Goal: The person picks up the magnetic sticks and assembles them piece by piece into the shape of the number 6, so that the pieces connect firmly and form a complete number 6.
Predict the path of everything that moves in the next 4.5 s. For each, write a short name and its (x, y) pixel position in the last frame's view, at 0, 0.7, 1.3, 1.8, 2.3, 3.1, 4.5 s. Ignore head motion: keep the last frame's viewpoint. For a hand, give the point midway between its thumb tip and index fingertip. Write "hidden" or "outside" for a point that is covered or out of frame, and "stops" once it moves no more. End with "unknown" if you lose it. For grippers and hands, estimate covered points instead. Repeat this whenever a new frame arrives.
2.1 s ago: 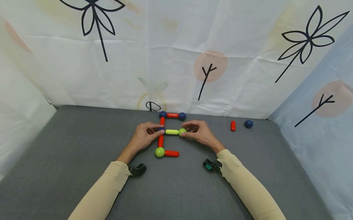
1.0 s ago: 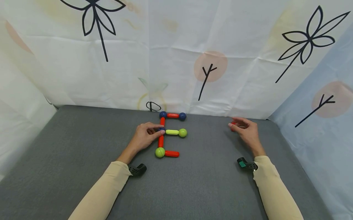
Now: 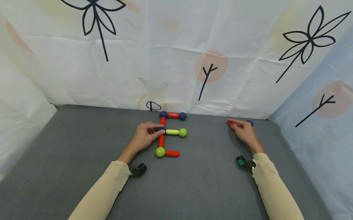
red magnetic stick: (231, 124) (216, 126) (190, 138) (184, 140) stops
left hand: (163, 130) (163, 130) (163, 130) (163, 130) (163, 130) (163, 130) (166, 155)
right hand: (230, 123) (214, 124) (188, 136) (182, 139) stops

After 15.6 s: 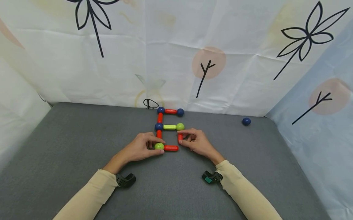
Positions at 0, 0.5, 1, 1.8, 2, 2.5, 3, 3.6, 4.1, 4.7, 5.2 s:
blue magnetic ball: (247, 122) (247, 122) (247, 122) (247, 122) (247, 122) (247, 122) (245, 122) (243, 122) (234, 119) (217, 120) (207, 125)
right hand: (178, 139) (178, 138) (183, 133) (226, 117) (234, 117) (247, 118) (246, 121) (244, 121) (233, 118) (218, 121) (207, 125)

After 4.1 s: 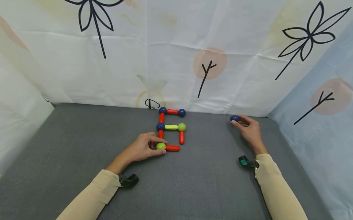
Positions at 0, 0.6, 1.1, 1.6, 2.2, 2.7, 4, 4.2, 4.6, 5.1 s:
blue magnetic ball: (235, 119) (219, 120) (208, 125) (197, 132) (186, 144) (184, 147) stops
right hand: (235, 118) (219, 121) (208, 125) (197, 133) (185, 146) (183, 149) (187, 139) (186, 132) (182, 127) (182, 127)

